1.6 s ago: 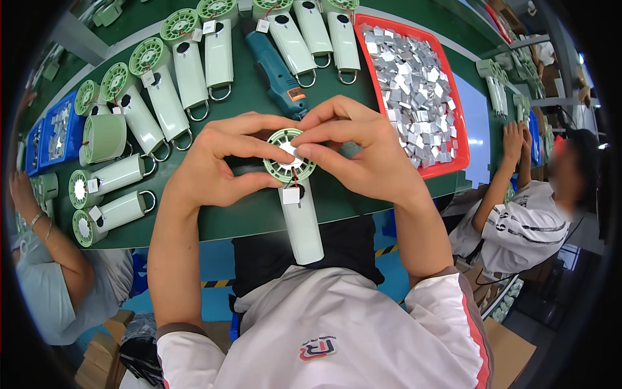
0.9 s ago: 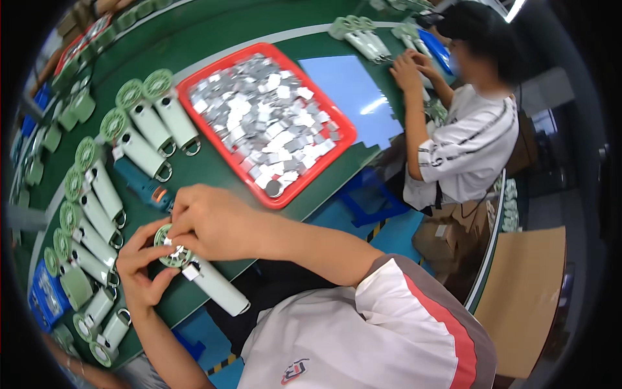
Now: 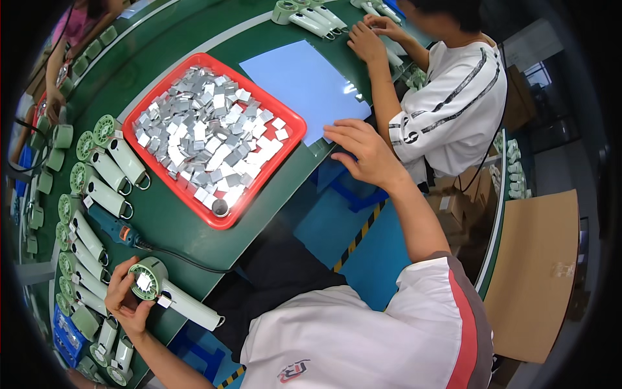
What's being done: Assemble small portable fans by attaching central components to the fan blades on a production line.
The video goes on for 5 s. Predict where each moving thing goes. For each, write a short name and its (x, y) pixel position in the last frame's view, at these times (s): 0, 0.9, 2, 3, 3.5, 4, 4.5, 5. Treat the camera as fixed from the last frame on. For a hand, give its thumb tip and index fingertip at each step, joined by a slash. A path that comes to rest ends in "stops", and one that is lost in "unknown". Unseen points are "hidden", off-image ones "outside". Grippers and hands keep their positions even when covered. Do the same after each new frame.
small blue thermal pad: hidden hidden hidden hidden (242, 200) (166, 297) (172, 303) (175, 308)
large blue pad sheet: (306, 86) (309, 92) (307, 93) (294, 93) stops
right hand: (337, 155)/(327, 133) (336, 154)/(336, 142) (337, 150)/(336, 143) (336, 138)/(335, 132) (252, 199)/(241, 195) (188, 303)/(160, 303) (195, 310)/(168, 310) (184, 296)/(160, 286)

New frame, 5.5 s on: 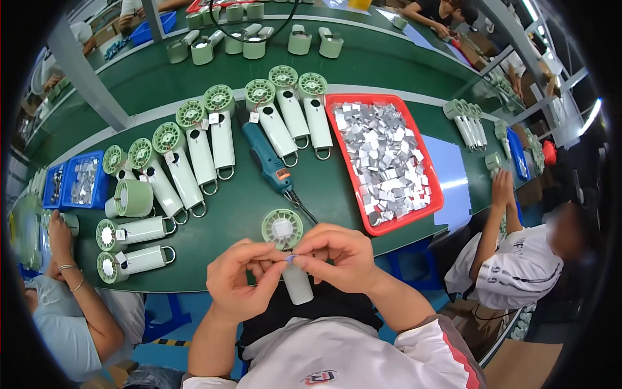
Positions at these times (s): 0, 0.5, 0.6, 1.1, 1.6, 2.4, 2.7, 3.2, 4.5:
small blue thermal pad: (291, 259) (294, 247) (294, 246) (295, 225) (287, 218) stops
left hand: (278, 264)/(269, 244) (275, 252)/(270, 232) (274, 254)/(271, 229) (275, 251)/(284, 201) (278, 243)/(277, 186) (278, 239)/(278, 188) (278, 239)/(272, 206) (277, 240)/(270, 218) (275, 241)/(276, 218)
right hand: (299, 262)/(294, 251) (302, 250)/(301, 240) (304, 246)/(303, 237) (301, 230)/(300, 222) (288, 221)/(290, 214) (285, 218)/(289, 214) (287, 216)/(291, 213) (288, 215)/(290, 212) (295, 209)/(294, 204)

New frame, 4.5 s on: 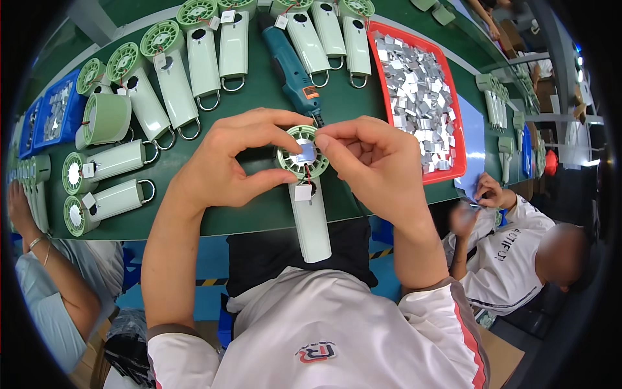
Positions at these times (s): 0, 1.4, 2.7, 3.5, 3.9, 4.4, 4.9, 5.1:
white square wired chip: (303, 193) (304, 191) (311, 150) stops
left hand: (288, 180)/(295, 151) (284, 179)/(296, 145) (290, 179)/(292, 148) (290, 175)/(295, 137) (292, 176)/(289, 140) stops
right hand: (320, 144)/(319, 137) (306, 201)/(312, 187) (320, 159)/(308, 137) (324, 157)/(307, 140) stops

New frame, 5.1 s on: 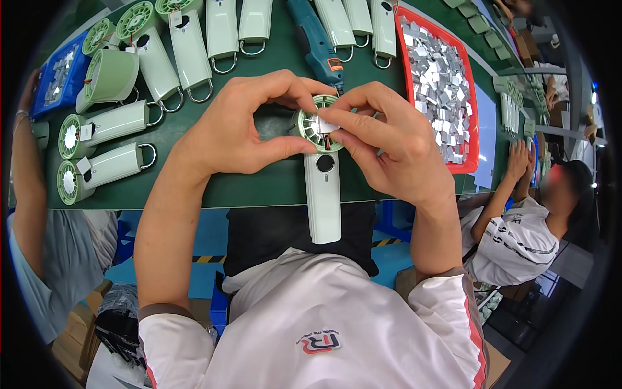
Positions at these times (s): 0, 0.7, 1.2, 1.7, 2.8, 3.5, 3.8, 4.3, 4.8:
left hand: (309, 149)/(305, 110) (309, 150)/(307, 111) (307, 150)/(307, 113) (302, 147)/(311, 114) (290, 142)/(319, 122) (283, 127)/(320, 120) (287, 127)/(317, 119) (297, 130)/(320, 119) (289, 130)/(319, 122)
right hand: (344, 132)/(325, 112) (343, 132)/(324, 112) (341, 129)/(324, 111) (343, 128)/(327, 111) (333, 133)/(333, 119) (332, 132)/(334, 117) (331, 133)/(333, 118) (339, 134)/(337, 120) (332, 133)/(332, 119)

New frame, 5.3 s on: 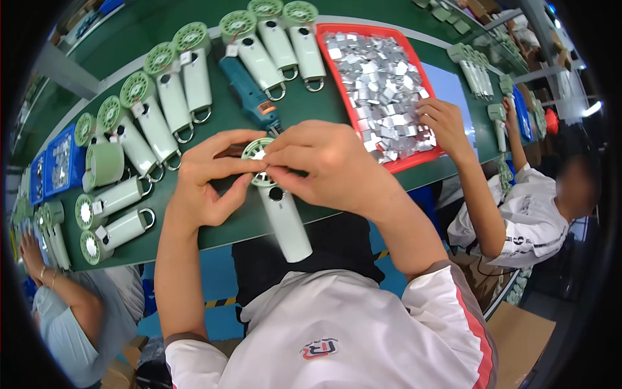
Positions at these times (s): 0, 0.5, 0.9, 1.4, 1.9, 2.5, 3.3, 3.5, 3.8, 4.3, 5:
large blue pad sheet: (450, 97) (450, 97) (450, 97) (450, 97) (450, 97) (453, 125) (453, 121) (454, 121) stops
left hand: (243, 178)/(264, 162) (229, 180)/(246, 163) (225, 182)/(236, 165) (221, 189)/(229, 169) (212, 190)/(223, 149) (200, 179)/(210, 137) (206, 179)/(213, 137) stops
right hand: (278, 169)/(273, 159) (300, 188)/(301, 175) (451, 173)/(455, 167) (434, 175)/(438, 169) (450, 181)/(460, 161) (446, 187)/(458, 170) (445, 177)/(455, 164) (448, 177)/(456, 164) (449, 178)/(458, 171) stops

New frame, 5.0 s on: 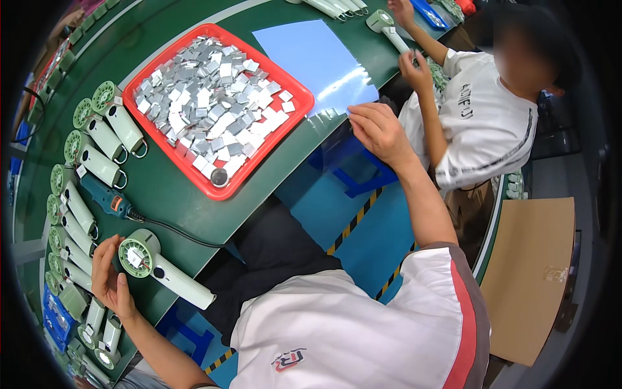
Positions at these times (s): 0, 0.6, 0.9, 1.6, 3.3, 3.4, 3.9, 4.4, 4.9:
small blue thermal pad: hidden hidden hidden (350, 109) (160, 280) (163, 278) (161, 278) (167, 278) (154, 250)
large blue pad sheet: (316, 64) (316, 65) (314, 63) (312, 62) (182, 116) stops
left hand: (123, 274)/(113, 240) (126, 273)/(115, 241) (128, 273)/(117, 241) (126, 272)/(115, 239) (152, 287)/(146, 266) (156, 285)/(147, 264) (160, 285)/(136, 267) (163, 288)/(136, 273) (149, 280)/(114, 249)
right hand: (356, 122)/(354, 115) (361, 106)/(360, 100) (358, 116)/(357, 102) (356, 120)/(353, 111) (182, 285)/(151, 283) (187, 284)/(154, 281) (184, 264)/(159, 271) (181, 273)/(166, 266) (166, 254)/(156, 248)

